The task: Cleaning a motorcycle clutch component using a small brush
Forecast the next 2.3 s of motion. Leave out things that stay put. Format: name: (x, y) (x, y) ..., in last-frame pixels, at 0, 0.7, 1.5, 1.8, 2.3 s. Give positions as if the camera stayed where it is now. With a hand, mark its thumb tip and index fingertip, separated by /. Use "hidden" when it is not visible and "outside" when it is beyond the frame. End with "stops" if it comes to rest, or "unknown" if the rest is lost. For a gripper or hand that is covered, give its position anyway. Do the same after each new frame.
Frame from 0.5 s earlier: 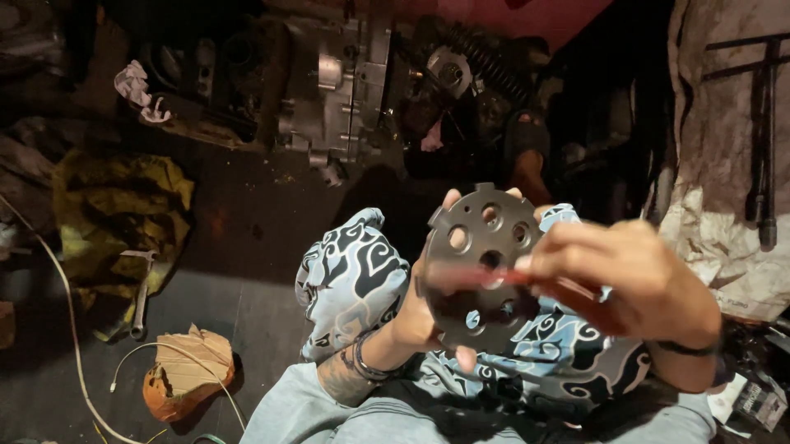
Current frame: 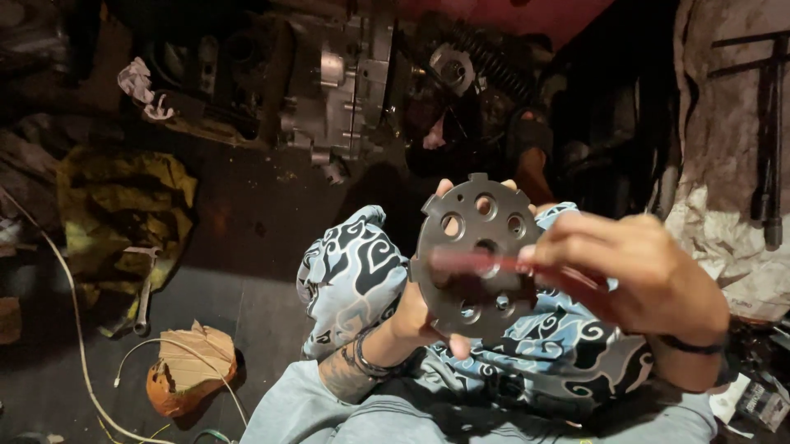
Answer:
round metal clutch plate with holes: (479, 258) (470, 261) (463, 255) (466, 260) (454, 245)
red toothbrush: (533, 266) (542, 265) (535, 319) (536, 308) (537, 304)
left hand: (456, 364)/(448, 185) (441, 361)/(443, 183) (437, 368)/(439, 191) (436, 369)/(431, 192) (439, 363)/(420, 184)
right hand: (545, 277)/(536, 263) (558, 273)/(554, 257) (542, 319)/(529, 303) (542, 317)/(532, 302) (548, 307)/(539, 291)

